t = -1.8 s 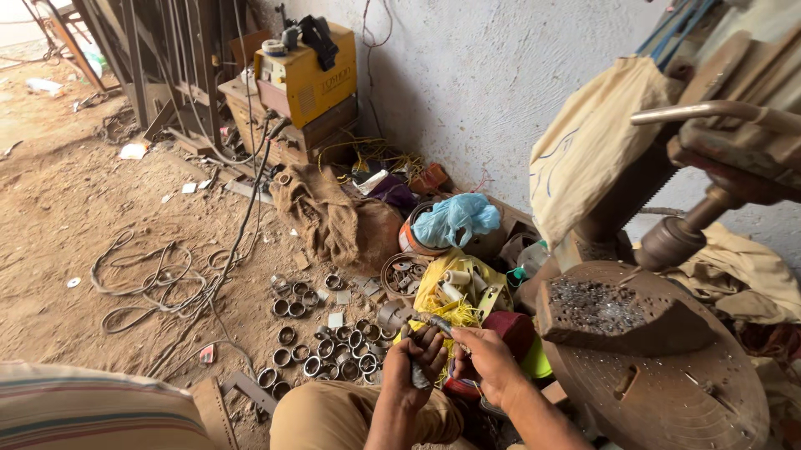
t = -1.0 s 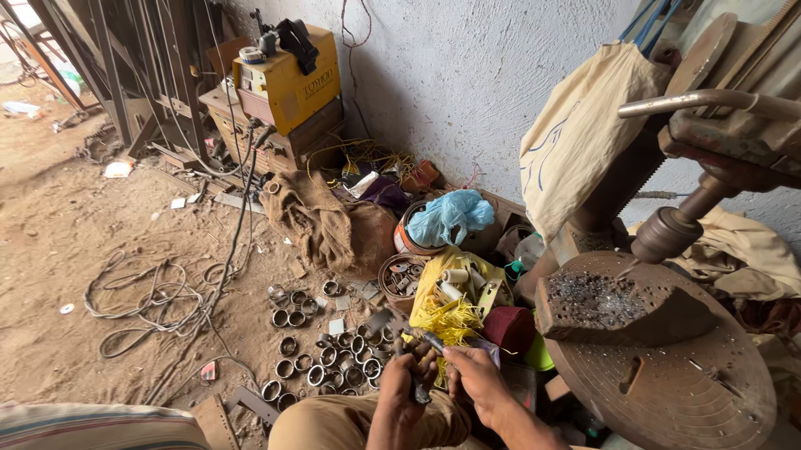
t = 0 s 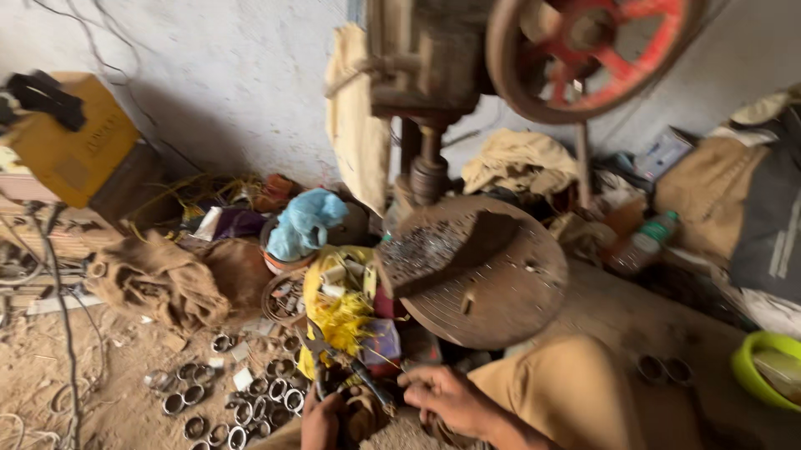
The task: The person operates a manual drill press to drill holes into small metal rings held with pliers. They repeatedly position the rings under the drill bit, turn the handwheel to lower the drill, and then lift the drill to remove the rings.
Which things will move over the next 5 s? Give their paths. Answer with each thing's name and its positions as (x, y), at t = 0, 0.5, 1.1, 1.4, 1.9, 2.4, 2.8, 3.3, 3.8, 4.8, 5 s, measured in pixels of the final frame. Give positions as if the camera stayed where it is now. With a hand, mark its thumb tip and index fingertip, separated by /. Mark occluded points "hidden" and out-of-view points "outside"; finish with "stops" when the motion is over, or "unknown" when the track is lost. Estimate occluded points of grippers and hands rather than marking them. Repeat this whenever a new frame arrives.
metal pliers with dark grips: (328, 360) (360, 378) (373, 339) (384, 341) (411, 332) (428, 335) (444, 350) (455, 369) (471, 366) (450, 360) (466, 363)
small metal ring: (650, 368) (650, 368) (650, 368) (650, 368) (650, 368) (660, 372) (631, 279) (476, 306) (492, 308) (505, 305) (505, 301)
left hand: (344, 387)/(339, 351) (373, 408)/(372, 377) (390, 401)/(386, 353) (388, 397)/(389, 356) (413, 391)/(415, 351) (434, 384)/(429, 343) (439, 403)/(434, 357) (451, 425)/(461, 379) (463, 420)/(473, 374) (450, 415)/(458, 372) (458, 426)/(468, 378)
right hand: (406, 394)/(398, 382) (424, 404)/(417, 394) (597, 346)/(582, 337) (725, 386)/(715, 382) (661, 369)/(664, 366) (655, 358)/(663, 357) (639, 312)/(646, 296) (516, 316)/(501, 311) (534, 309)/(514, 318) (544, 303)/(529, 313) (548, 303)/(526, 311)

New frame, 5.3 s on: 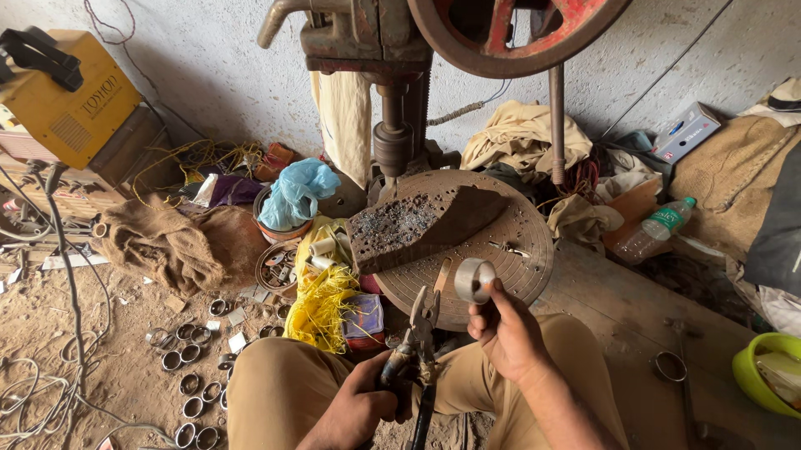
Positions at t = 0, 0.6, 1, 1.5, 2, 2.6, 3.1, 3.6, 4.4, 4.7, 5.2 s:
metal pliers with dark grips: (417, 346) (418, 342) (420, 344) (417, 344) (420, 345) (416, 353) (420, 350) (407, 334) (378, 253) (377, 251) (375, 227)
small metal ring: (474, 280) (476, 279) (467, 272) (454, 283) (453, 294) (450, 320) (452, 318) (442, 304) (394, 215) (390, 213) (395, 204)
drill press feed lever with knobs: (556, 125) (556, 125) (556, 125) (556, 125) (556, 125) (556, 125) (556, 125) (556, 125) (556, 125) (556, 125) outside
left hand: (393, 406)/(412, 361) (392, 404)/(411, 356) (393, 405)/(419, 363) (393, 406)/(418, 359) (398, 405)/(412, 355) (399, 404)/(416, 359) (401, 407)/(421, 357) (397, 385)/(410, 339) (376, 269)/(389, 251) (375, 263)/(385, 247) (397, 215)/(412, 213)
right hand: (500, 283)/(479, 290) (509, 285)/(477, 279) (471, 299)/(469, 295) (465, 305)/(459, 303) (467, 302)/(454, 296) (463, 319)/(454, 307) (459, 310)/(453, 314) (473, 303)/(455, 292) (497, 275)/(484, 272) (609, 192)/(599, 187) outside

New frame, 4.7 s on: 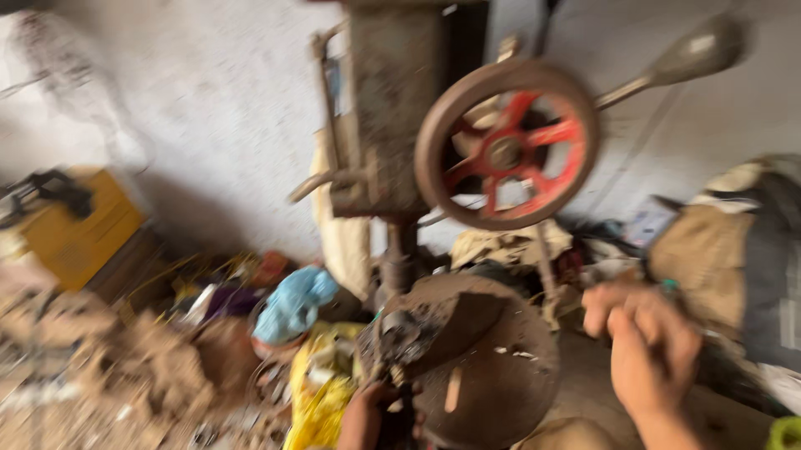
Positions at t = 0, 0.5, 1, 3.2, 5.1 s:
metal pliers with dark grips: (388, 375) (385, 349) (397, 380) (397, 377) hidden
drill press feed lever with knobs: (657, 75) (645, 78) (631, 93) (656, 108) (725, 137)
left hand: (388, 390)/(396, 368) (407, 335)/(421, 331) (397, 383)/(428, 386) (396, 389)/(425, 396) unknown
right hand: (615, 315)/(605, 310) (779, 21)/(697, 10) (708, 37)/(684, 98) (692, 65)/(676, 123) (441, 238)/(492, 70)

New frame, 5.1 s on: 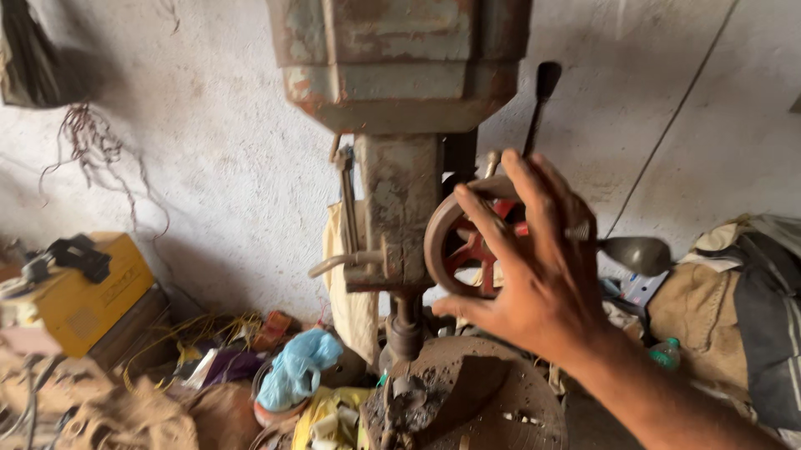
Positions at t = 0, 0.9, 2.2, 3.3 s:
red spoked handwheel: (488, 244) (504, 240) (495, 247) (480, 243)
right hand: (437, 319)/(470, 200) (449, 289)/(458, 206) (463, 311)/(436, 225) (477, 315)/(427, 244)

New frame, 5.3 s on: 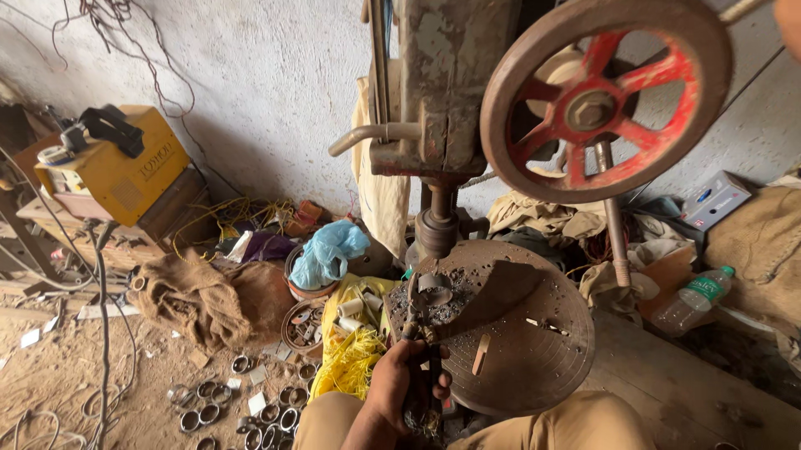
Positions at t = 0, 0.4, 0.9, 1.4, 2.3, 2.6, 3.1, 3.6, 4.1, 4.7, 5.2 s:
drill press feed lever with knobs: hidden (656, 196) (654, 200) (652, 202) (738, 200) (692, 223) (671, 221) (659, 214) stops

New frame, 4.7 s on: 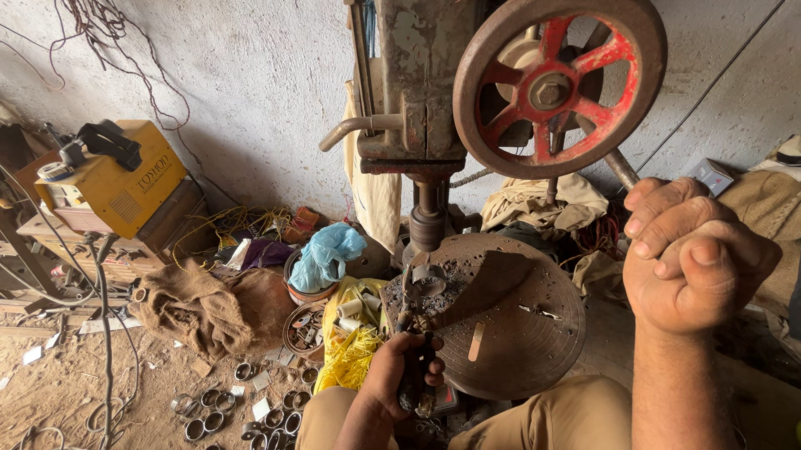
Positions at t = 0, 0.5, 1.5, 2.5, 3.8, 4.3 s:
right hand: (696, 239)/(680, 273) (695, 237)/(678, 270) (700, 250)/(676, 275) (691, 254)/(669, 277) stops

